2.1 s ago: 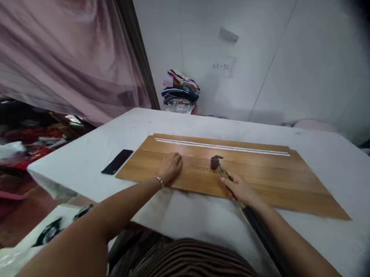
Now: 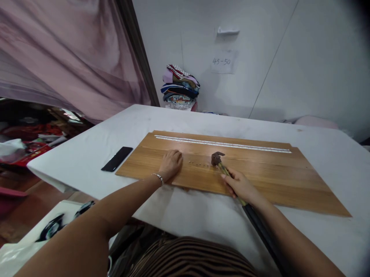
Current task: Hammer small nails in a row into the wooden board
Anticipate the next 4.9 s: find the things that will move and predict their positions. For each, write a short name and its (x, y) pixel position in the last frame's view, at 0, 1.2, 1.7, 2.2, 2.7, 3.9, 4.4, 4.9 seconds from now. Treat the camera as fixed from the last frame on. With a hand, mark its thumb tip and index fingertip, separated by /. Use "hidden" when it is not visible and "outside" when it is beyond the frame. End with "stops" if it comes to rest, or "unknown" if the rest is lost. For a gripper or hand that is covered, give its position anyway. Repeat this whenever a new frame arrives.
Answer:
left hand: (181, 158)/(182, 156) (182, 158)/(183, 156) (182, 158)/(182, 156) (182, 158)/(182, 156) (182, 158)/(182, 156) (186, 162)/(188, 160) (189, 165)/(193, 164) (190, 164)/(192, 164)

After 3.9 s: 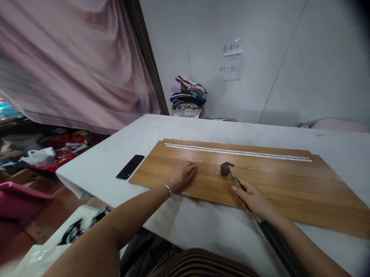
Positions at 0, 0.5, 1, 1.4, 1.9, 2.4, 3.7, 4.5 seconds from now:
left hand: (195, 171)/(198, 168) (199, 174)/(202, 173) (199, 172)/(201, 173) (201, 172)/(203, 171) stops

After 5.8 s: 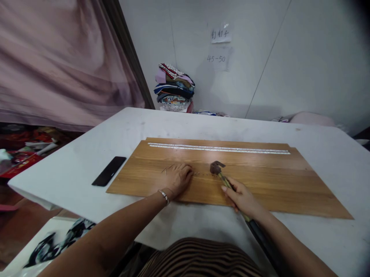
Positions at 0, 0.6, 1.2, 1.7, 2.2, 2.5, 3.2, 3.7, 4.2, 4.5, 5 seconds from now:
claw hammer with black and yellow handle: (249, 220) (248, 220) (248, 220) (248, 221) (248, 221) (247, 221) (239, 220) (237, 222) (234, 225) stops
left hand: (192, 172)/(192, 173) (192, 173)/(191, 173) (190, 174)/(191, 173) (188, 172)/(190, 170) (185, 171)/(189, 163) stops
right hand: (222, 186)/(218, 179) (221, 188)/(217, 181) (221, 188)/(218, 182) (221, 188)/(219, 186) (221, 189)/(217, 184) (219, 188)/(217, 185) (214, 186)/(215, 187) (214, 186)/(214, 186) (212, 188)/(212, 187) stops

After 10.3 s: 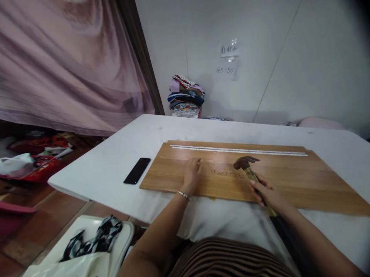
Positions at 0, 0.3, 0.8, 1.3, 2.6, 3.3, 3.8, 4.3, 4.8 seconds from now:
claw hammer with black and yellow handle: (273, 216) (282, 205) (283, 201) (281, 201) (278, 198) (279, 199) (281, 217) (277, 223) (277, 221)
left hand: (200, 165)/(201, 160) (195, 165)/(193, 167) (191, 162)/(191, 164) (192, 164)/(192, 165) (238, 170)/(239, 172) stops
right hand: (249, 180)/(252, 187) (268, 173)/(267, 177) (273, 172)/(267, 167) (271, 172)/(266, 169) (267, 172)/(266, 170) (267, 173)/(265, 170) (264, 179)/(263, 185) (257, 183)/(250, 171) (256, 184)/(250, 171)

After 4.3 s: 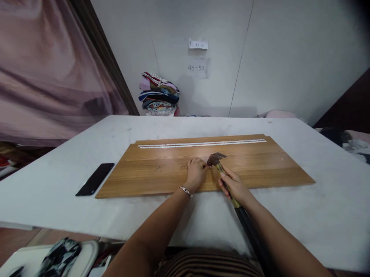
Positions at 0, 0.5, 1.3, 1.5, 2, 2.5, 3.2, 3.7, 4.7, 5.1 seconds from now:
left hand: (208, 166)/(209, 168) (208, 166)/(209, 168) (209, 167)/(209, 168) (208, 166)/(209, 168) (206, 167)/(209, 166) (181, 158)/(185, 155) (174, 161)/(173, 161) stops

